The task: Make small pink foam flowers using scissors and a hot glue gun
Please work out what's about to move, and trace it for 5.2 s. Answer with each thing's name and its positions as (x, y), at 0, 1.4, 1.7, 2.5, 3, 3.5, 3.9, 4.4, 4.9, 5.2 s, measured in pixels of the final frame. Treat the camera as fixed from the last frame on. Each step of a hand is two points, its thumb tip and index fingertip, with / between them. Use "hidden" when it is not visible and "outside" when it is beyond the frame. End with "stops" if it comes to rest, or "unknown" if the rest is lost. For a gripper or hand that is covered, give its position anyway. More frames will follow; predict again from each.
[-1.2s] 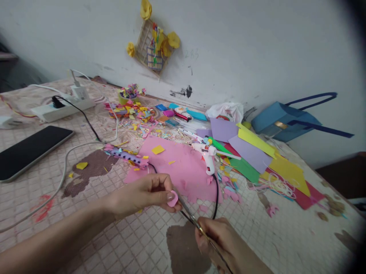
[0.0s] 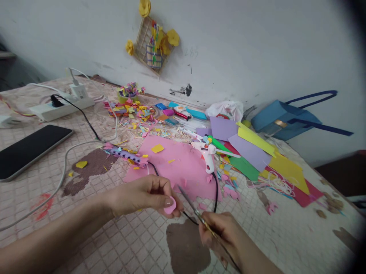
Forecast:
gold-handled scissors: (203, 221) (186, 182) (183, 188) (187, 181) (189, 181) (182, 187) (184, 187) (191, 181) (184, 191) (194, 182)
small pink foam piece: (170, 205) (172, 193) (174, 196) (173, 187) (173, 185) (172, 198) (172, 197) (174, 189) (174, 200) (175, 187)
left hand: (178, 205)/(170, 208) (178, 185)/(174, 192) (175, 195)/(170, 199) (172, 181)/(172, 190) (177, 184)/(175, 191) (174, 196)/(169, 201) (175, 196)/(171, 202) (179, 190)/(173, 197) (175, 199)/(171, 205) (182, 189)/(178, 192)
right hand: (198, 232)/(206, 246) (176, 197)/(179, 199) (176, 202)/(178, 204) (174, 188)/(177, 196) (175, 186)/(179, 196) (173, 202)/(176, 202) (176, 196)/(180, 201) (177, 187)/(179, 194) (176, 200)/(181, 206) (180, 185)/(182, 194)

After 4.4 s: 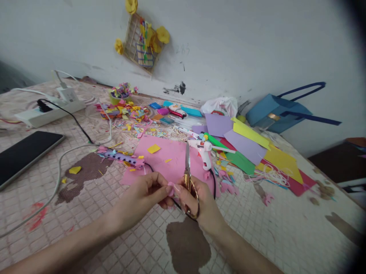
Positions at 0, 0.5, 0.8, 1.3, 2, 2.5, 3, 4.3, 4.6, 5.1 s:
gold-handled scissors: (188, 180) (182, 190) (191, 180) (189, 181) (188, 180) (177, 198) (176, 199) (178, 200) (179, 200) (181, 201)
small pink foam piece: (172, 188) (172, 199) (172, 186) (175, 194) (171, 183) (160, 165) (159, 166) stops
left hand: (176, 189)/(170, 196) (173, 199)/(169, 204) (179, 188)/(176, 191) (177, 195)/(172, 201) (173, 180)/(171, 190) (162, 164)/(160, 173) (162, 164)/(162, 173) (160, 166)/(158, 175) stops
right hand: (174, 186)/(176, 193) (174, 199)/(179, 205) (177, 184)/(180, 193) (176, 190)/(181, 196) (179, 184)/(181, 195) (172, 203)/(175, 216) (171, 205)/(173, 217) (169, 207)/(176, 216) (171, 205)/(179, 216) (172, 206)/(181, 216)

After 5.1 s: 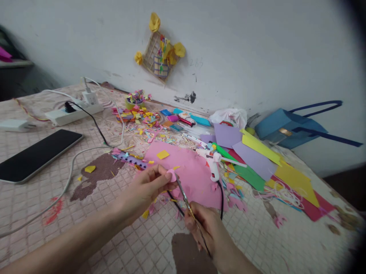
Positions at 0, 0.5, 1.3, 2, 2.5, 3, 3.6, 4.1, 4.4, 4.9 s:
gold-handled scissors: (190, 211) (191, 212) (192, 214) (194, 217) (199, 224) (200, 225) (199, 225) (201, 230) (204, 235) (189, 205)
small pink foam piece: (171, 176) (171, 177) (173, 182) (172, 187) (172, 193) (173, 196) (174, 195) (172, 202) (171, 207) (175, 223)
left hand: (173, 174)/(171, 181) (173, 174)/(171, 182) (176, 179)/(173, 187) (177, 185)/(173, 192) (178, 193)/(171, 197) (179, 196)/(172, 199) (180, 193)/(172, 198) (177, 201)/(172, 203) (175, 206)/(171, 208) (184, 224)/(177, 227)
right hand: (181, 215)/(189, 228) (181, 219)/(190, 231) (188, 223)/(192, 236) (186, 224)/(195, 240) (192, 233)/(200, 248) (194, 235)/(203, 250) (194, 233)/(203, 249) (195, 241)/(205, 257) (200, 244)/(209, 264) (182, 218)/(180, 218)

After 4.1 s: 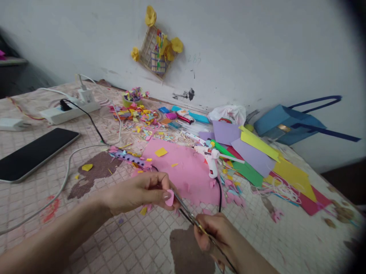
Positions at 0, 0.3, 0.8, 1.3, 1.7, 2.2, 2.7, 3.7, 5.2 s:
gold-handled scissors: (198, 225) (201, 231) (187, 201) (193, 190) (200, 186) (197, 208) (198, 213) (199, 217) (206, 225)
small pink foam piece: (169, 198) (168, 203) (173, 219) (179, 202) (183, 195) (178, 185) (177, 185) (176, 185) (175, 196)
left hand: (174, 197)/(169, 199) (172, 202)/(168, 205) (181, 220)/(174, 223) (182, 208)/(179, 207) (188, 195)/(183, 202) (182, 183)/(177, 192) (182, 184)/(176, 191) (180, 185)/(176, 191) (180, 198)/(172, 200)
right hand: (192, 236)/(202, 251) (197, 239)/(206, 258) (179, 214)/(178, 214) (182, 201)/(186, 206) (185, 194)/(189, 200) (196, 212)/(193, 227) (196, 220)/(196, 234) (193, 219)/(201, 236) (199, 236)/(212, 251)

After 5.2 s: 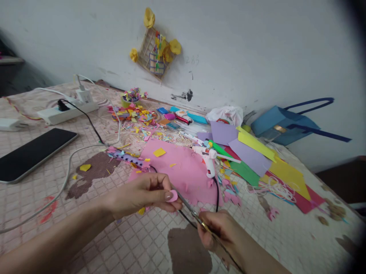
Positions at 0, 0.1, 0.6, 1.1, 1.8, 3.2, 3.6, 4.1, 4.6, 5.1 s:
gold-handled scissors: (202, 224) (202, 224) (204, 225) (205, 231) (207, 231) (186, 200) (195, 186) (196, 185) (194, 201) (199, 212)
small pink foam piece: (173, 196) (173, 196) (172, 198) (169, 206) (165, 209) (173, 215) (177, 195) (176, 192) (171, 187) (170, 187)
left hand: (177, 197)/(169, 199) (177, 197)/(169, 199) (176, 200)/(169, 200) (173, 208)/(165, 207) (173, 212)/(163, 208) (182, 217)/(175, 221) (182, 204)/(178, 200) (181, 192)/(176, 200) (177, 188)/(169, 195) (175, 188)/(165, 191)
right hand: (196, 234)/(208, 249) (194, 233)/(209, 249) (193, 234)/(212, 250) (194, 247)/(216, 257) (201, 239)/(215, 260) (176, 214)/(178, 215) (181, 195)/(185, 201) (185, 190)/(188, 202) (191, 203)/(190, 219) (191, 218)/(205, 231)

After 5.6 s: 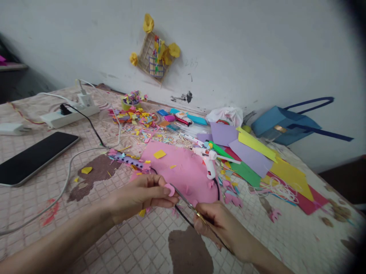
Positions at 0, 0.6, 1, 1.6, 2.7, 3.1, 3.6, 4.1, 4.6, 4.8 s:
gold-handled scissors: (198, 214) (198, 213) (198, 191) (187, 186) (186, 189) (191, 185) (189, 188) (192, 189) (193, 189) (199, 188)
small pink foam piece: (169, 190) (170, 189) (172, 191) (173, 197) (173, 196) (175, 195) (175, 197) (178, 196) (179, 201) (182, 195)
left hand: (175, 191)/(166, 193) (174, 190)/(165, 193) (177, 191)/(170, 196) (175, 189)/(173, 198) (176, 192)/(169, 201) (165, 175)/(164, 182) (179, 196)/(175, 204) (171, 196)/(176, 202) (170, 198)/(182, 194) (175, 190)/(179, 191)
right hand: (188, 224)/(207, 232) (190, 219)/(201, 235) (186, 200)/(186, 205) (174, 197)/(180, 204) (172, 195)/(176, 199) (178, 194)/(183, 202) (176, 198)/(180, 205) (188, 183)/(179, 202) (181, 200)/(186, 209) (184, 195)/(188, 206)

